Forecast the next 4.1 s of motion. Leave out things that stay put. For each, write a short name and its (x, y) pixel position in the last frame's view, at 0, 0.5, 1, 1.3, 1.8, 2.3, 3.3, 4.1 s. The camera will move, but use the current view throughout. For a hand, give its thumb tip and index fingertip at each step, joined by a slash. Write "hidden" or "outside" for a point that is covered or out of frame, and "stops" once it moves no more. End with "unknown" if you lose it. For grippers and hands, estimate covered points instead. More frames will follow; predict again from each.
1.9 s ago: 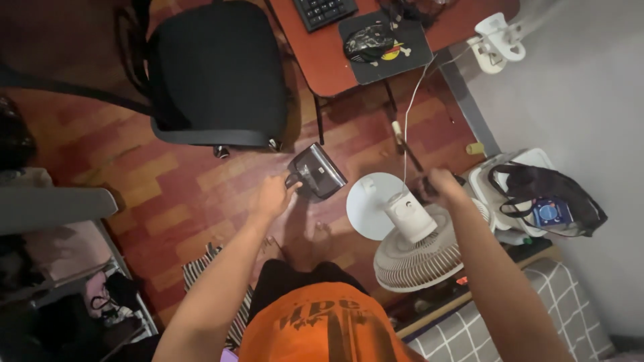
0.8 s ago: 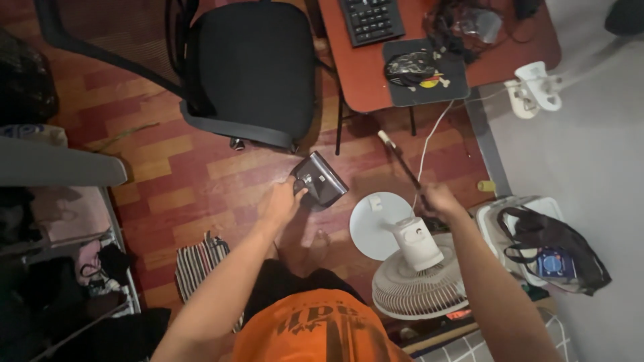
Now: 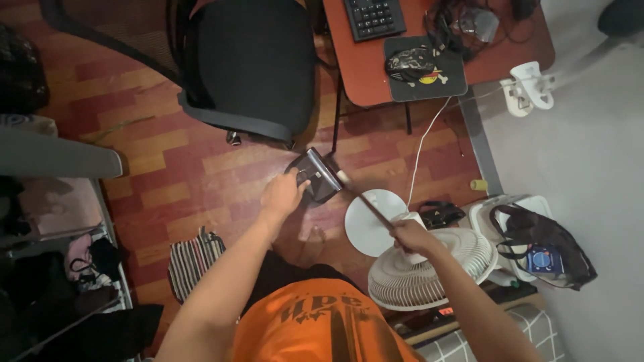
dark long-handled dustpan: (315, 176) (307, 189) (309, 178) stops
dark broom with cream joint: (368, 205) (359, 197) (320, 149) (292, 124) (268, 116) (249, 87) (192, 37) (141, 12)
black office chair: (241, 68) (241, 68) (241, 68) (241, 68) (232, 53) (227, 51) (212, 31) (156, 17)
left hand: (308, 182)/(296, 177) (296, 191)/(285, 187) (214, 151)/(213, 151) (106, 70)/(76, 67) outside outside outside outside
right hand: (393, 233)/(390, 236) (387, 226)/(381, 225) (344, 159)/(345, 163) (317, 135)/(318, 138) (285, 127)/(288, 133) (261, 98)/(261, 103) (201, 52)/(202, 56) (151, 25)/(153, 30)

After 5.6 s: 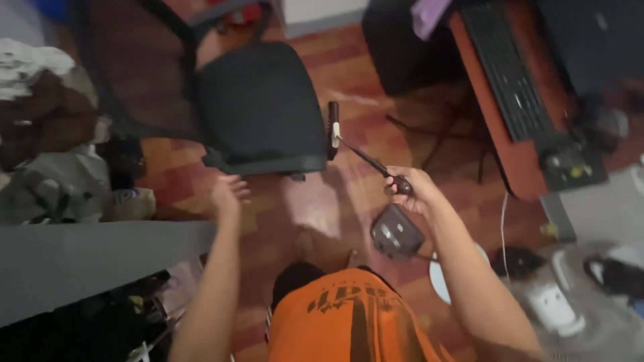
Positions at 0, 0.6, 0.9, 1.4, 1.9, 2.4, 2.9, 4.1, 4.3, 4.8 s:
dark long-handled dustpan: (396, 233) (445, 269) (465, 289) (443, 273) (446, 284) (362, 251) (344, 241) (370, 235) (375, 237) (355, 251)
dark broom with cream joint: (364, 157) (483, 249) (498, 267) (502, 275) (483, 263) (441, 217) (388, 259) (414, 232) (424, 219) (392, 165)
left hand: (229, 177)/(237, 178) (473, 305)/(471, 276) (517, 329)/(506, 285) (484, 285)/(472, 272) (428, 279)/(418, 268) (342, 261)/(329, 256) (333, 248)/(320, 242) (360, 239)/(347, 244) (363, 245)/(350, 251) (337, 265)/(326, 269)
right hand: (391, 169)/(391, 171) (521, 274)/(508, 263) (535, 290)/(526, 284) (539, 297)/(528, 289) (507, 287)/(508, 289) (455, 239)/(455, 238) (422, 277)/(419, 285) (466, 241)/(458, 244) (479, 223)/(472, 224) (431, 172)/(416, 169)

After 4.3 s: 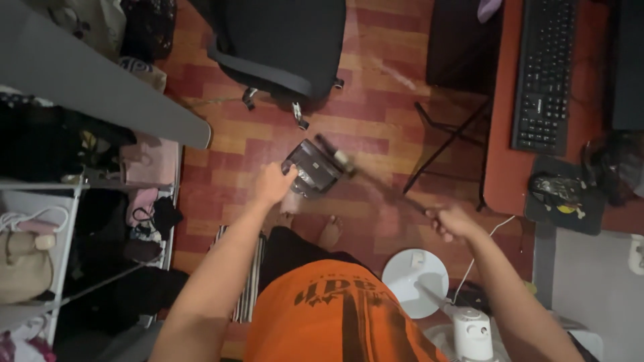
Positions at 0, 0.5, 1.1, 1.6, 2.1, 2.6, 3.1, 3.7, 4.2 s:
dark long-handled dustpan: (313, 168) (289, 173) (288, 173) (270, 175) (211, 159) (215, 142) (285, 153) (361, 112) (367, 69)
dark broom with cream joint: (382, 188) (376, 122) (357, 182) (342, 171) (293, 153) (290, 197) (366, 201) (414, 149) (392, 141)
left hand: (296, 168)/(284, 171) (262, 175)/(254, 177) (267, 171)/(260, 176) (223, 182)/(219, 182) (184, 163)/(179, 165) (197, 155)/(191, 158) (268, 142)/(259, 142) (355, 94)/(343, 96) (371, 55)/(359, 58)
right hand: (433, 213)/(426, 214) (410, 144)/(399, 137) (385, 205)/(388, 201) (384, 198)/(380, 189) (316, 174)/(317, 184) (332, 237)/(327, 234) (369, 248)/(370, 240) (407, 186)/(405, 180) (378, 170)/(371, 181)

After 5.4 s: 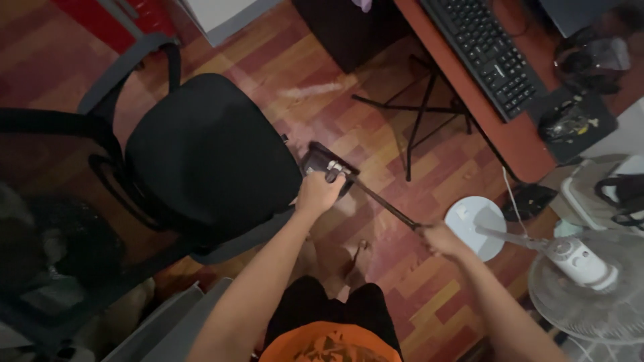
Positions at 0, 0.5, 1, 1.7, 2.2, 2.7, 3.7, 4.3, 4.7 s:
dark long-handled dustpan: (326, 167) (313, 160) (314, 161) (361, 186) (405, 211) (396, 205) (370, 200) (357, 184) (349, 177)
dark broom with cream joint: (380, 200) (368, 118) (369, 185) (409, 230) (428, 214) (396, 194) (388, 199) (397, 155) (398, 146)
left hand: (342, 172)/(332, 181) (335, 171)/(325, 177) (342, 161)/(332, 169) (368, 202)/(357, 204) (398, 252)/(381, 247) (402, 221)/(389, 218) (384, 214)/(372, 214) (386, 196)/(377, 188) (387, 190)/(376, 187)
right hand: (419, 228)/(418, 237) (399, 146)/(391, 140) (405, 204)/(409, 215) (430, 296)/(431, 279) (438, 273)/(436, 257) (385, 246)/(383, 251) (365, 247)/(364, 250) (369, 186)/(372, 183) (347, 172)/(352, 169)

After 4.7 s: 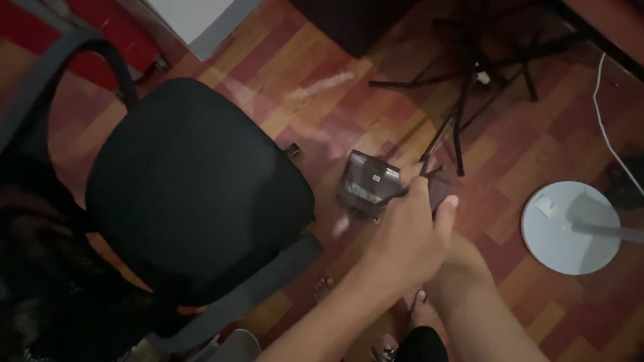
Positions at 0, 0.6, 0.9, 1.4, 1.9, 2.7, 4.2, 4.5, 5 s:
dark long-handled dustpan: (370, 184) (367, 196) (362, 210) (372, 207) (388, 198) (510, 246) (596, 278) (555, 286) (513, 303)
dark broom with cream joint: (446, 126) (428, 160) (423, 252) (448, 205) (437, 244) (643, 312) (636, 277) (626, 316) outside
left hand: (452, 200)/(427, 195) (450, 211)/(425, 203) (444, 227)/(414, 205) (442, 223)/(412, 203) (440, 213)/(416, 194) (584, 323)/(542, 297) (640, 297)/(587, 264) (595, 314)/(543, 275) (541, 339)/(488, 294)
right hand: (374, 177)/(381, 171) (404, 222)/(416, 207) (439, 311)/(439, 294) (464, 293)/(463, 277) (488, 316)/(482, 296) outside outside outside outside

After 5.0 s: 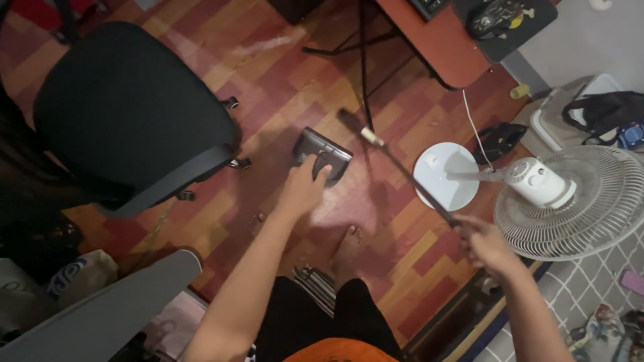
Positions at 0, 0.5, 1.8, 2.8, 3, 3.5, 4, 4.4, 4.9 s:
dark long-handled dustpan: (322, 156) (311, 150) (269, 129) (264, 134) (263, 134) (251, 130) (235, 69) (224, 15) (216, 8)
dark broom with cream joint: (413, 180) (371, 185) (338, 168) (330, 154) (334, 167) (331, 141) (311, 101) (303, 102) (300, 32)
left hand: (328, 169)/(314, 156) (327, 164)/(312, 149) (278, 134)/(270, 131) (275, 141)/(268, 136) (272, 142)/(263, 136) (246, 133)/(243, 133) (235, 73)/(234, 77) (231, 26)/(229, 30) (227, 3)/(225, 8)
right hand: (467, 237)/(452, 220) (402, 222)/(398, 217) (373, 203)/(368, 199) (361, 186)/(358, 187) (387, 196)/(378, 189) (361, 186)/(359, 177) (320, 149)/(319, 143) (323, 152)/(316, 154) (316, 79)/(314, 75)

